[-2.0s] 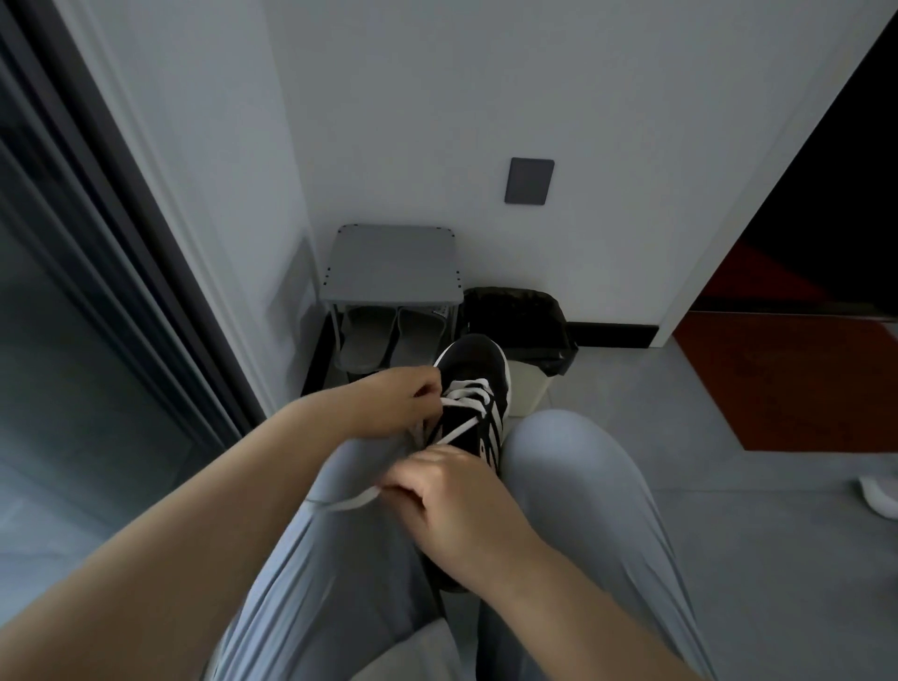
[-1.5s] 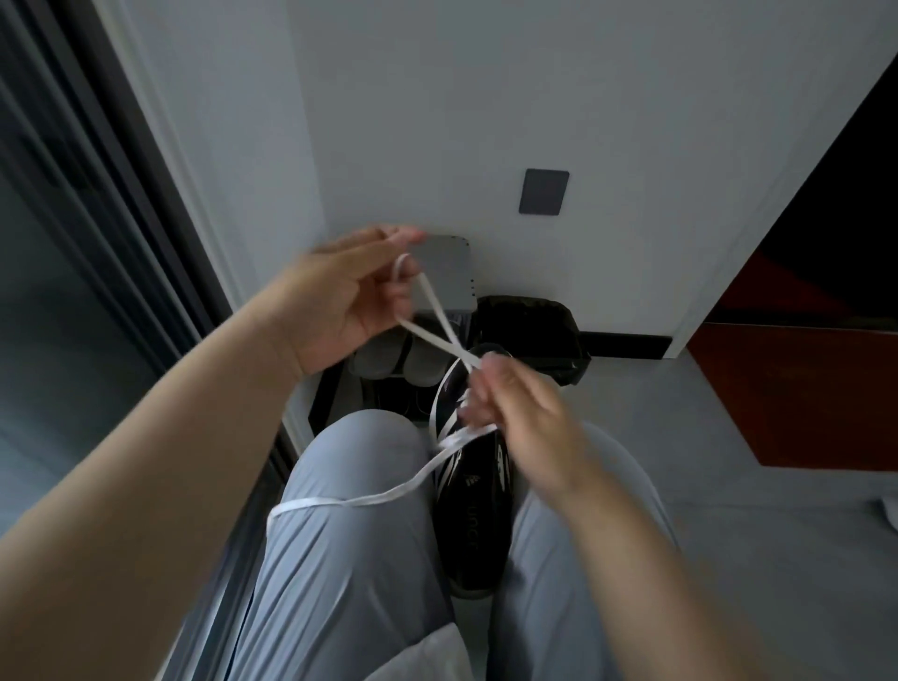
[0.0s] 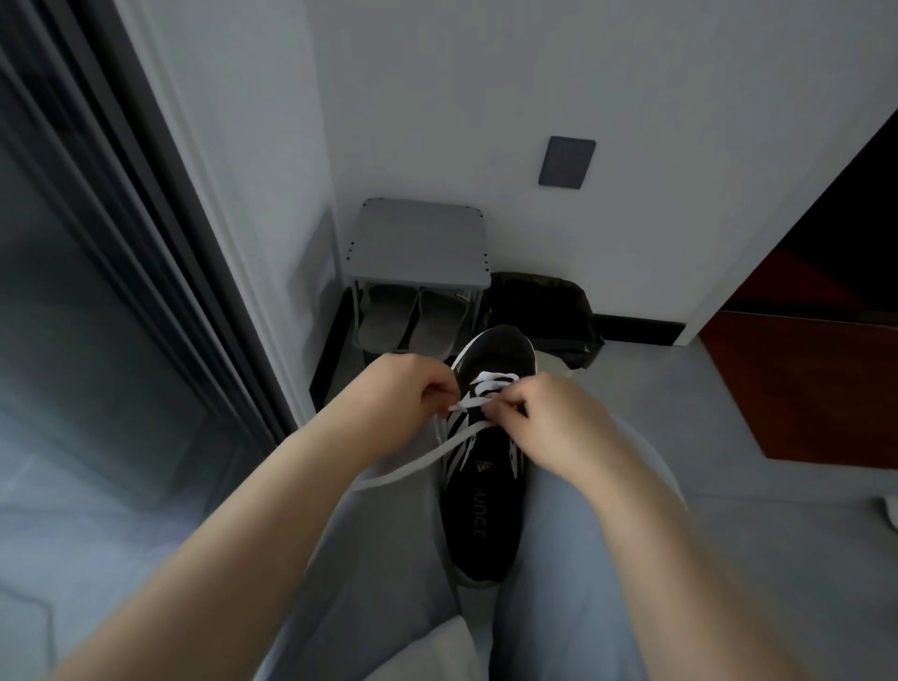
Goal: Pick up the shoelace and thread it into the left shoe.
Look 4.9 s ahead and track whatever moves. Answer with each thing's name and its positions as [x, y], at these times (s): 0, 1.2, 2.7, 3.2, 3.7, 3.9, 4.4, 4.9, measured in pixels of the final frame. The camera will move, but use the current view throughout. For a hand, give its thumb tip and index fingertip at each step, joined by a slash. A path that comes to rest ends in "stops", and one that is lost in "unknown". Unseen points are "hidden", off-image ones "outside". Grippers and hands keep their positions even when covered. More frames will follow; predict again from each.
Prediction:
right hand: [482, 395]/[495, 422] [481, 396]/[456, 393] [461, 402]/[458, 407] [465, 401]/[457, 396] [469, 401]/[454, 403] [465, 403]/[452, 401] [460, 407]/[453, 403] [460, 409]/[455, 402]

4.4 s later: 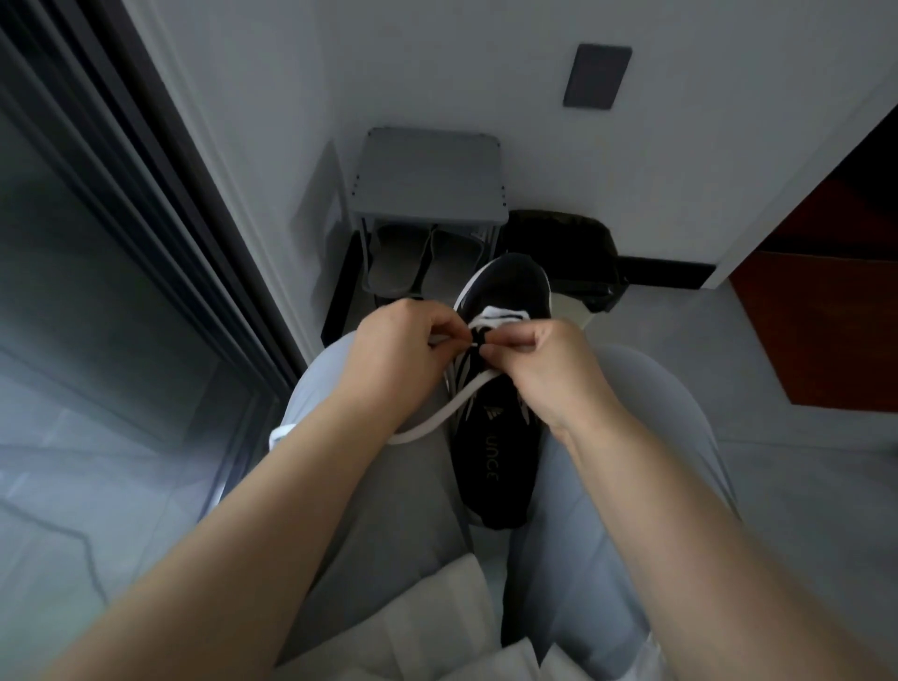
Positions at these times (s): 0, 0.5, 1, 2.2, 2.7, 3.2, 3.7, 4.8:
left hand: [466, 337]/[471, 335] [469, 335]/[475, 337] [470, 341]/[476, 341] [463, 334]/[478, 336] [470, 335]/[460, 345] [467, 318]/[467, 327] [476, 359]/[460, 368] [471, 339]/[471, 350]
right hand: [477, 346]/[469, 342] [477, 348]/[472, 341] [477, 348]/[469, 345] [493, 341]/[482, 361] [497, 338]/[483, 354] [488, 345]/[477, 354] [486, 350]/[480, 361] [483, 350]/[472, 349]

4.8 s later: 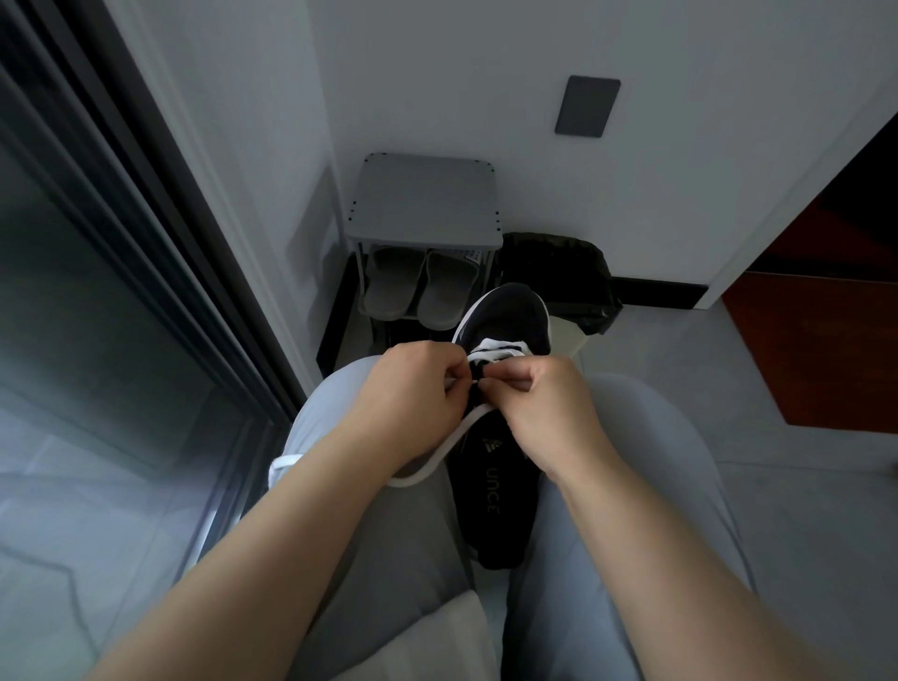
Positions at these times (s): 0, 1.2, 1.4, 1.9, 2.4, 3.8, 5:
left hand: [465, 369]/[466, 380] [444, 364]/[449, 372] [451, 373]/[451, 371] [471, 387]/[468, 391] [475, 389]/[470, 398] [477, 369]/[473, 388] [520, 399]/[478, 334]
right hand: [478, 380]/[466, 379] [482, 393]/[475, 394] [476, 388]/[474, 381] [480, 423]/[480, 394] [484, 404]/[478, 386] [483, 384]/[469, 391] [502, 374]/[494, 380]

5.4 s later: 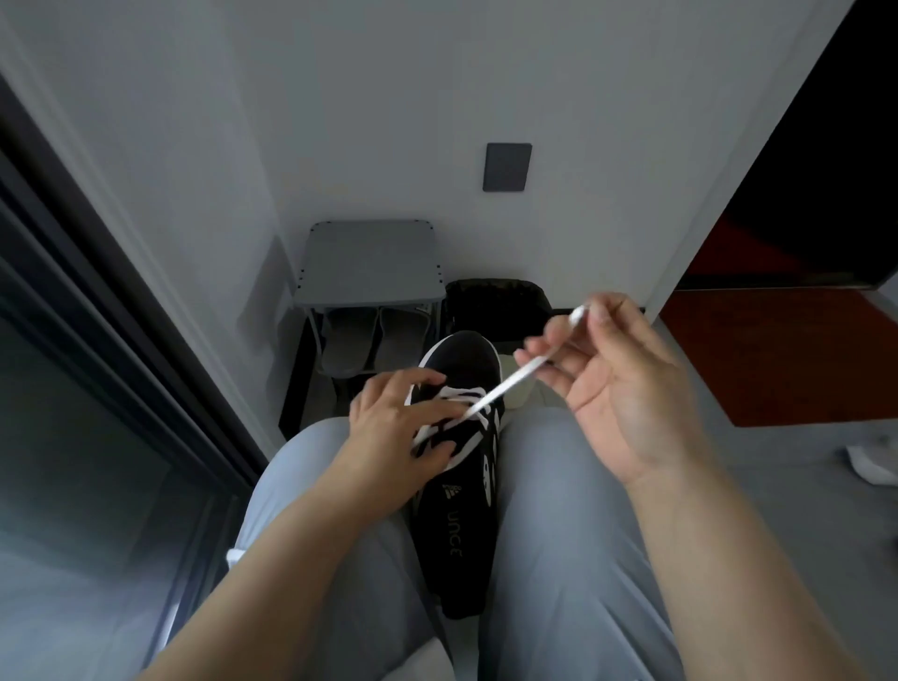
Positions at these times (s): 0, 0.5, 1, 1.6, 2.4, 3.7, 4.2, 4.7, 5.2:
white shoelace: [473, 409] [444, 420] [466, 406] [444, 417] [487, 404] [487, 430] [469, 429] [466, 415] [463, 412]
left hand: [460, 442]/[468, 390] [441, 378]/[445, 359] [439, 428]/[402, 359] [440, 426]/[422, 388] [443, 424]/[426, 384] [551, 496]/[559, 495] [479, 477]/[494, 483] [481, 451]/[467, 424] [465, 449]/[466, 426]
right hand: [585, 306]/[588, 318] [455, 412]/[455, 402] [652, 299]/[636, 305] [449, 420]/[446, 413] [693, 320]/[683, 334] [559, 349]/[548, 302] [474, 487]/[452, 444] [491, 421]/[487, 424] [479, 429]/[478, 439]

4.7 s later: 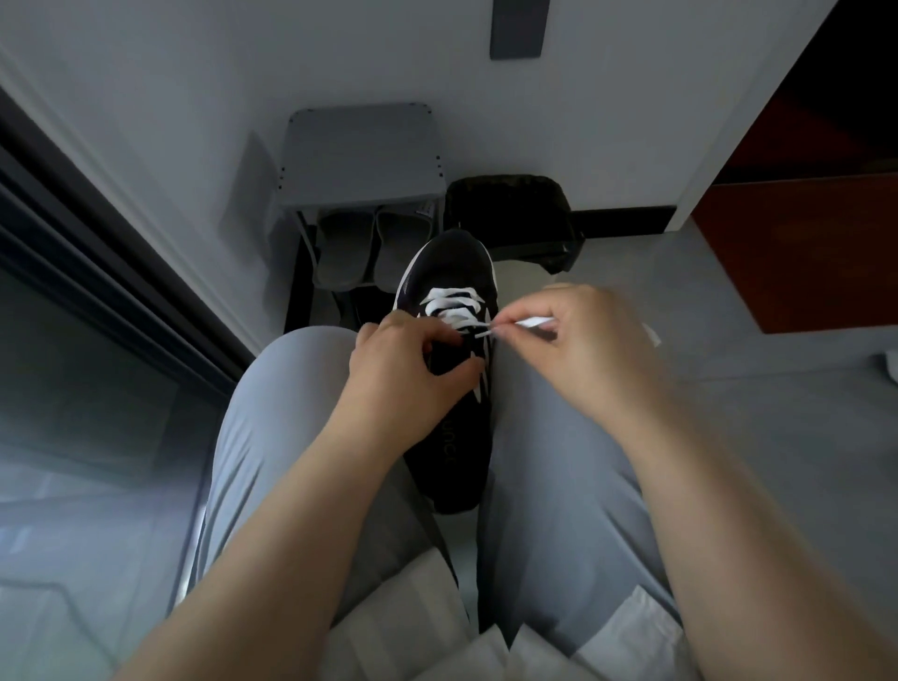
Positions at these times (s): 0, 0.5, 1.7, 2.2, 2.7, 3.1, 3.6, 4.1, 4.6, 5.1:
white shoelace: [463, 316] [461, 313] [443, 319] [464, 329] [440, 341] [447, 332] [396, 343] [431, 343] [411, 356] [413, 333]
left hand: [482, 355]/[467, 328] [464, 354]/[465, 330] [268, 249]/[263, 258] [276, 386]/[276, 386] [94, 291]/[74, 323] [452, 337]/[429, 334] [160, 274]/[153, 283] [409, 312]/[416, 286] [450, 274]/[430, 312] [288, 201]/[275, 232]
right hand: [492, 321]/[488, 325] [479, 331]/[479, 343] [512, 249]/[510, 254] [593, 241]/[595, 294] [436, 379]/[492, 352] [462, 365]/[499, 332] [464, 369]/[501, 327] [439, 372]/[448, 376] [438, 340]/[408, 336] [539, 238]/[544, 293]

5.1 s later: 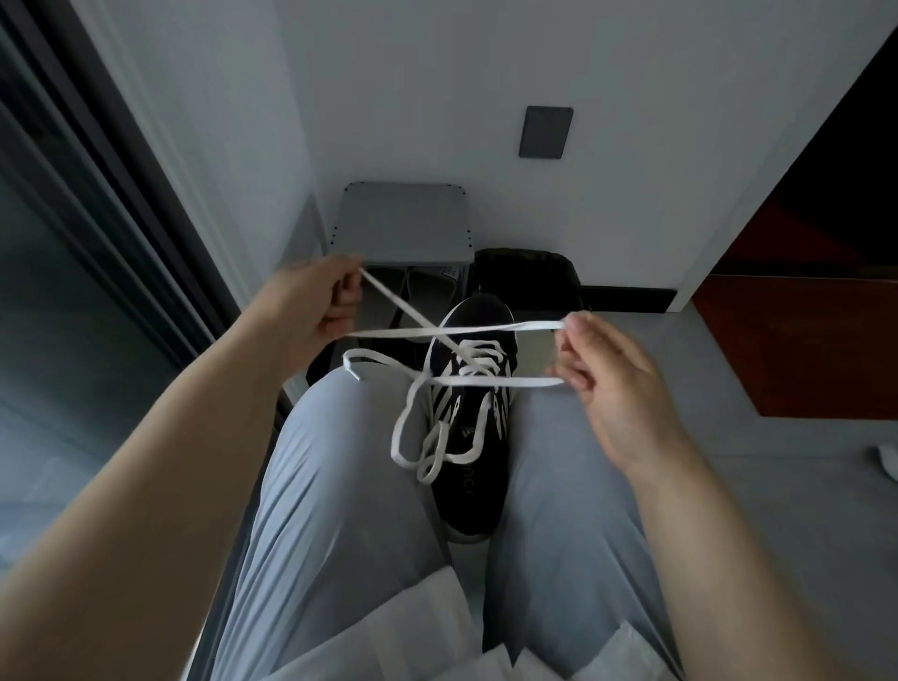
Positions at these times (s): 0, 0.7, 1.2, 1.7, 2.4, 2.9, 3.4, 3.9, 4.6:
white shoelace: [452, 374] [445, 386] [442, 412] [449, 393] [447, 402] [446, 400] [447, 387] [449, 388] [476, 381]
left hand: [361, 262]/[352, 285] [442, 318]/[440, 346] [462, 356]/[465, 356] [442, 375]/[443, 377] [441, 381]/[443, 384] [438, 379]/[434, 396] [440, 376]/[435, 391] [443, 368]/[440, 382] [468, 396]/[459, 323]
right hand: [559, 310]/[560, 351] [509, 344]/[498, 353] [462, 355]/[458, 362] [448, 392]/[468, 397] [449, 402]/[441, 402] [454, 393]/[438, 382] [457, 376]/[453, 393] [457, 389]/[438, 392] [604, 292]/[608, 305]

